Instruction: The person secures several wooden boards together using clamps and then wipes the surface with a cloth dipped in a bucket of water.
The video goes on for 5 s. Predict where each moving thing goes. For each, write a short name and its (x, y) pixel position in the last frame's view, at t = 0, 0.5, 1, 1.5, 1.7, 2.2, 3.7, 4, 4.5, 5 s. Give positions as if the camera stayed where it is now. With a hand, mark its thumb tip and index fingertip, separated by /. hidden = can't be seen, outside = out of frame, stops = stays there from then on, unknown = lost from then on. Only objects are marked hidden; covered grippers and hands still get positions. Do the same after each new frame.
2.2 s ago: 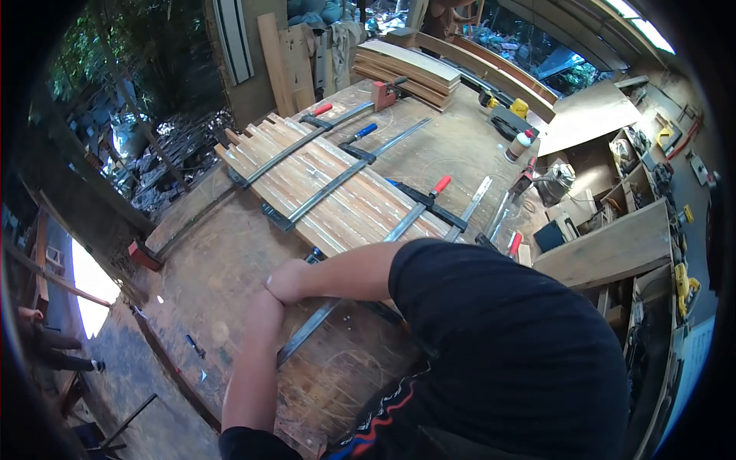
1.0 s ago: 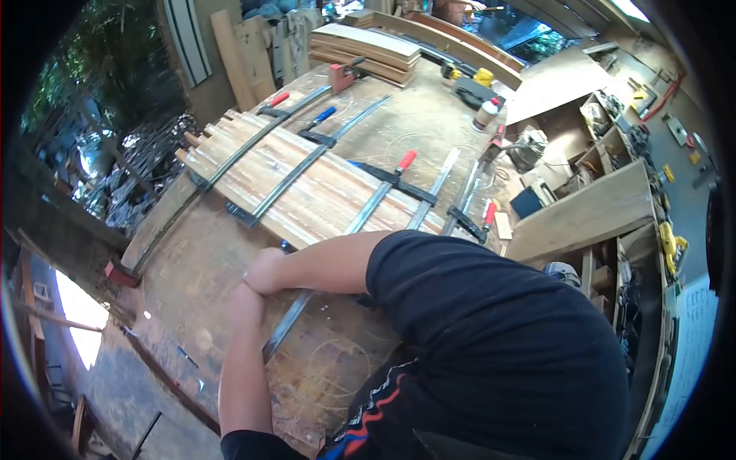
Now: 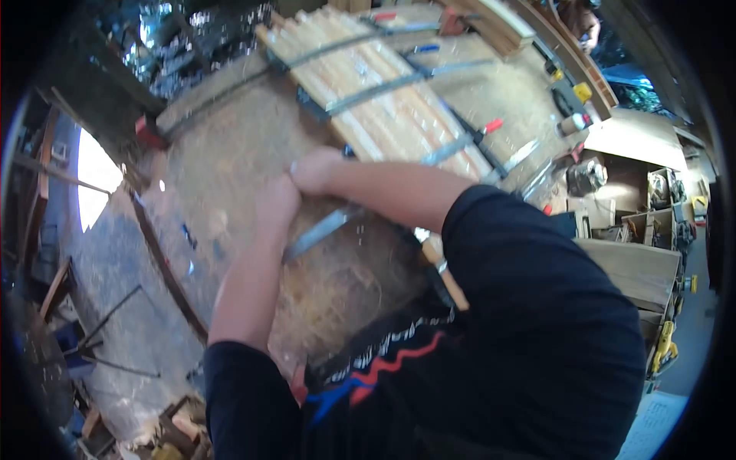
blue-handled bar clamp: (328, 164) (315, 172) (328, 169) (315, 176) (312, 180) (330, 165) (331, 161) (320, 165) (315, 174) (331, 161)
left hand: (294, 186)/(292, 187) (297, 207)/(292, 198) (284, 197)/(281, 198) (305, 209)/(302, 194) (295, 205)/(292, 195) (290, 194)/(285, 195) (296, 192)/(288, 191) (302, 202)/(292, 190) (302, 204)/(295, 198) (298, 191)/(290, 191)
right hand: (297, 182)/(300, 181) (302, 204)/(306, 199) (299, 192)/(300, 188) (291, 216)/(289, 215) (285, 213)/(281, 212) (304, 194)/(303, 188) (300, 189)/(296, 183) (304, 202)/(298, 194) (303, 204)/(302, 203) (305, 192)/(302, 186)

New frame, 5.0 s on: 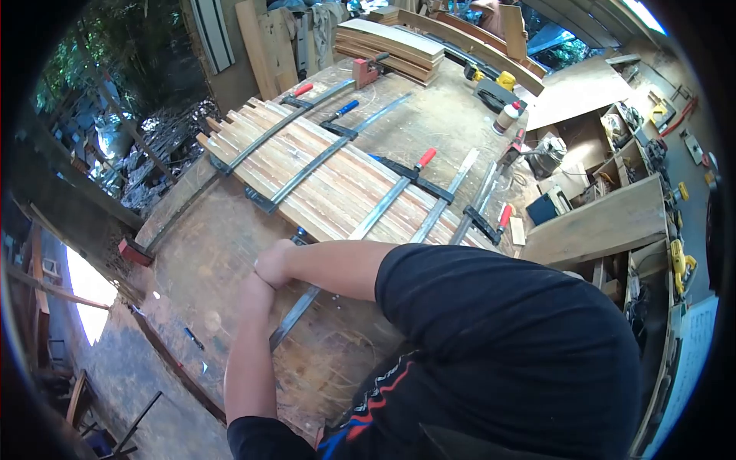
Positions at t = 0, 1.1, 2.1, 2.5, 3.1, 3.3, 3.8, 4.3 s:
blue-handled bar clamp: (290, 246) (280, 266) (291, 248) (278, 264) (283, 259) (282, 256) (290, 247) (273, 270)
left hand: (271, 279)/(265, 281) (275, 295)/(271, 289) (261, 287)/(260, 288) (277, 290)/(275, 282) (273, 286)/(269, 283) (269, 284)/(265, 283) (267, 282)/(265, 284) (274, 291)/(253, 282)
right hand: (274, 280)/(272, 275) (276, 291)/(275, 285) (273, 283)/(270, 277) (283, 293)/(287, 285) (277, 285)/(279, 279) (274, 285)/(275, 279) (274, 278)/(272, 274) (320, 302)/(302, 281)

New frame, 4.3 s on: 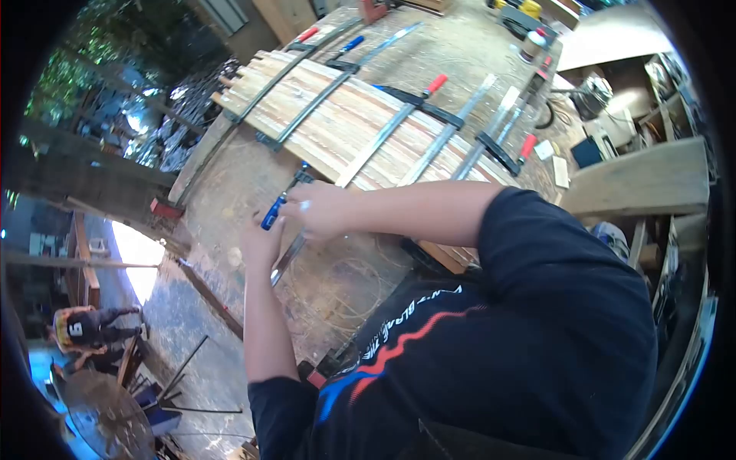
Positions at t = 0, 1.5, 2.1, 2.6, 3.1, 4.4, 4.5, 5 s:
left hand: (278, 223)/(260, 216) (544, 221)/(540, 228) (532, 162)/(528, 161) (564, 132)/(566, 139) (568, 59)/(546, 51) (581, 18)/(559, 5) (573, 11)/outside (556, 25)/(542, 8)
right hand: (309, 229)/(293, 210) (557, 194)/(559, 196) (551, 130)/(552, 135) (563, 89)/(566, 95) (574, 56)/(552, 41) (590, 5)/outside (600, 28)/(578, 8) (584, 1)/outside

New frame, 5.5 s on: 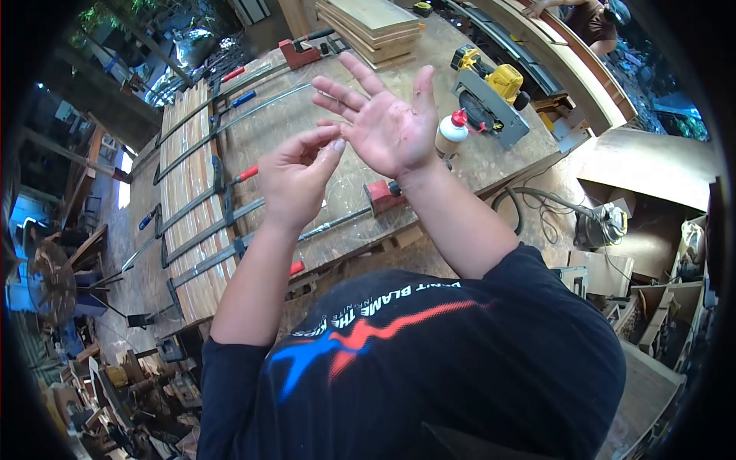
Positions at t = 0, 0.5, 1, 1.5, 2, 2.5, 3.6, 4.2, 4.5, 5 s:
left hand: (337, 145)/(335, 131) (320, 148)/(330, 160) (327, 178)/(313, 192) (329, 182)/(311, 193) (339, 197)/(315, 197) (377, 199)/(360, 190) (367, 182)/(370, 181) (303, 251)/(308, 248) (244, 296)/(251, 292) (158, 317)/(175, 294)
right hand: (439, 69)/(342, 60) (350, 130)/(325, 109) (319, 163)/(317, 182) (334, 175)/(323, 178) (351, 189)/(348, 187) (381, 200)/(385, 191) unknown

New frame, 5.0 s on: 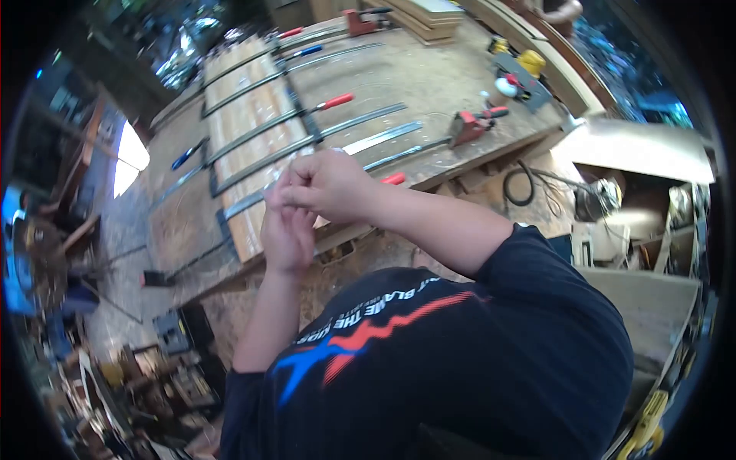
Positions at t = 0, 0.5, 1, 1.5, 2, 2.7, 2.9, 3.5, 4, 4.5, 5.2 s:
left hand: (266, 190)/(292, 166) (213, 239)/(222, 194) (305, 251)/(307, 230) (378, 229)/(378, 225) (353, 162)/(358, 162) (429, 232)/(435, 237) (456, 287)/(460, 291) (472, 343)/(473, 345) (432, 302)/(433, 306) (414, 341)/(418, 340) (405, 438)/(409, 431)
right hand: (280, 195)/(303, 197) (210, 235)/(217, 194) (338, 206)/(341, 197) (484, 214)/(485, 217) (472, 216)/(474, 216) (571, 428)/(586, 418) (554, 445)/(562, 440) (491, 400)/(490, 400) (397, 431)/(400, 427) outside outside

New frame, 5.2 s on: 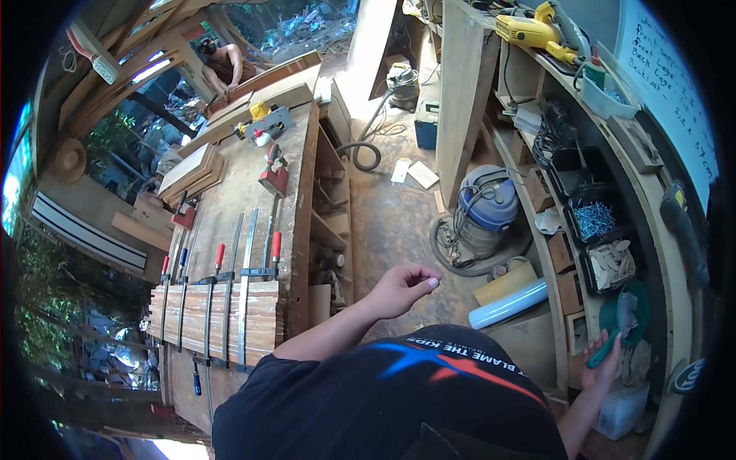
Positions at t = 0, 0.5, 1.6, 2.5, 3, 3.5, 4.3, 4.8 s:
green plastic water dipper: (623, 319) (630, 316) (385, 306) (198, 404) (220, 431) (201, 432) stops
white cloth: (627, 310) (629, 312) (399, 289) (200, 404) (226, 430) (221, 428) (207, 432) (220, 433)
left hand: (434, 283)/(437, 281) (428, 299)/(430, 296) (249, 377)/(253, 370) (242, 441)/(245, 442) outside (223, 455)/(225, 453) (209, 429)/(212, 421) (218, 431)/(219, 425)
right hand: (621, 332)/(606, 330) (610, 334)/(612, 326) (401, 352)/(398, 324) (225, 410)/(233, 407) (250, 432)/(255, 422) (239, 430)/(236, 427) (210, 432)/(213, 431) (213, 425)/(220, 426)

